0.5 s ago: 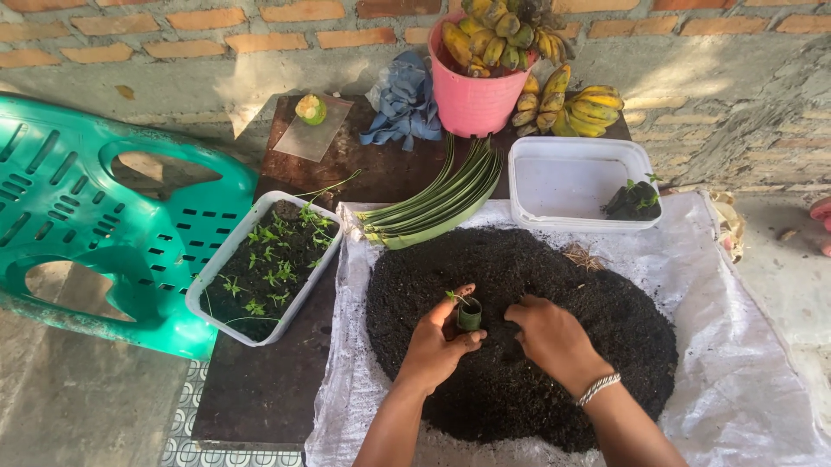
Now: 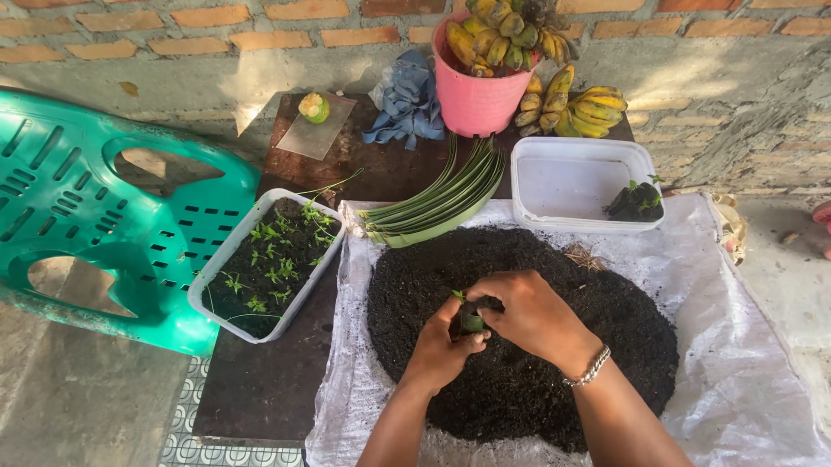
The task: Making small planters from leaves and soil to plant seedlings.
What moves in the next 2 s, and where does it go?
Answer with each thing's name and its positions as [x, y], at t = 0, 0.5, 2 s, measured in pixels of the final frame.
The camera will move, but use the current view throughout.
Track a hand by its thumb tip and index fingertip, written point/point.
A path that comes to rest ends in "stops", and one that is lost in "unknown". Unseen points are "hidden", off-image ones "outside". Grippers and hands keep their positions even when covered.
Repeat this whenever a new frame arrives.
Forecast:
left hand: [482, 336]/[479, 304] [483, 343]/[477, 278] [484, 337]/[478, 291]

